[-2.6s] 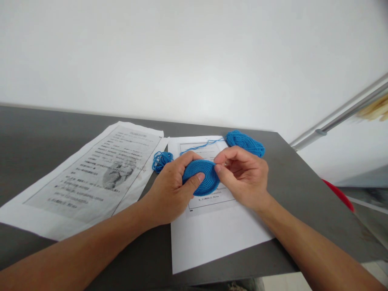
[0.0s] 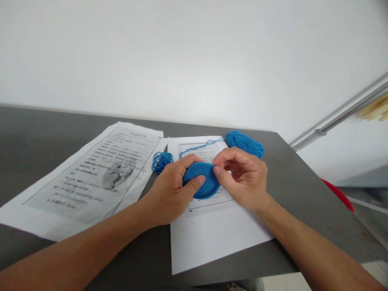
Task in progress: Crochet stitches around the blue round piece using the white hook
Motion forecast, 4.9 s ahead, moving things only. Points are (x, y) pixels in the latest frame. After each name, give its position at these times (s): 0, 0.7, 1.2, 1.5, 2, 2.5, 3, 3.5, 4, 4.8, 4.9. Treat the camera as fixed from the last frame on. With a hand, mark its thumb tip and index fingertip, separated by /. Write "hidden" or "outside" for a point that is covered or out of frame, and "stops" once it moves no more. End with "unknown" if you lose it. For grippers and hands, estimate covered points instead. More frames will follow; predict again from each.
left hand: (204, 177)/(205, 177) (208, 180)/(207, 178) (207, 178)/(206, 178) (205, 178)/(205, 180) (207, 179)/(207, 179) (206, 180)/(206, 181) (207, 182)/(204, 184) (207, 182)/(206, 184) (207, 183)/(204, 186) stops
right hand: (215, 167)/(216, 170) (216, 168)/(219, 173) (215, 173)/(218, 178) (214, 173)/(218, 178) (214, 171)/(217, 175) (214, 170)/(217, 174) (214, 171)/(216, 175) stops

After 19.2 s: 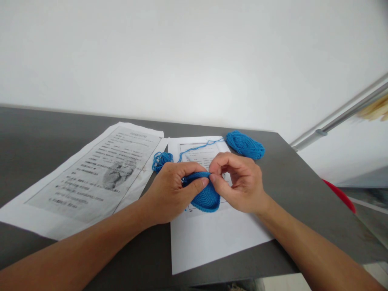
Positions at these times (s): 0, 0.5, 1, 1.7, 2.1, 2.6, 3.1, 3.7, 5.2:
blue round crochet piece: (204, 192) (204, 194) (204, 195) (204, 195) (203, 191) (204, 181) stops
left hand: (206, 177)/(208, 185) (206, 180)/(207, 189) (205, 180)/(207, 190) (206, 181)/(205, 192) (199, 179)/(205, 165) (211, 173)/(202, 167) (201, 161)/(195, 180) (203, 165)/(201, 175) (197, 165)/(199, 174)
right hand: (212, 176)/(212, 179) (213, 178)/(216, 182) (212, 179)/(214, 182) (211, 180)/(212, 182) (213, 175)/(214, 179) (217, 167)/(220, 171) stops

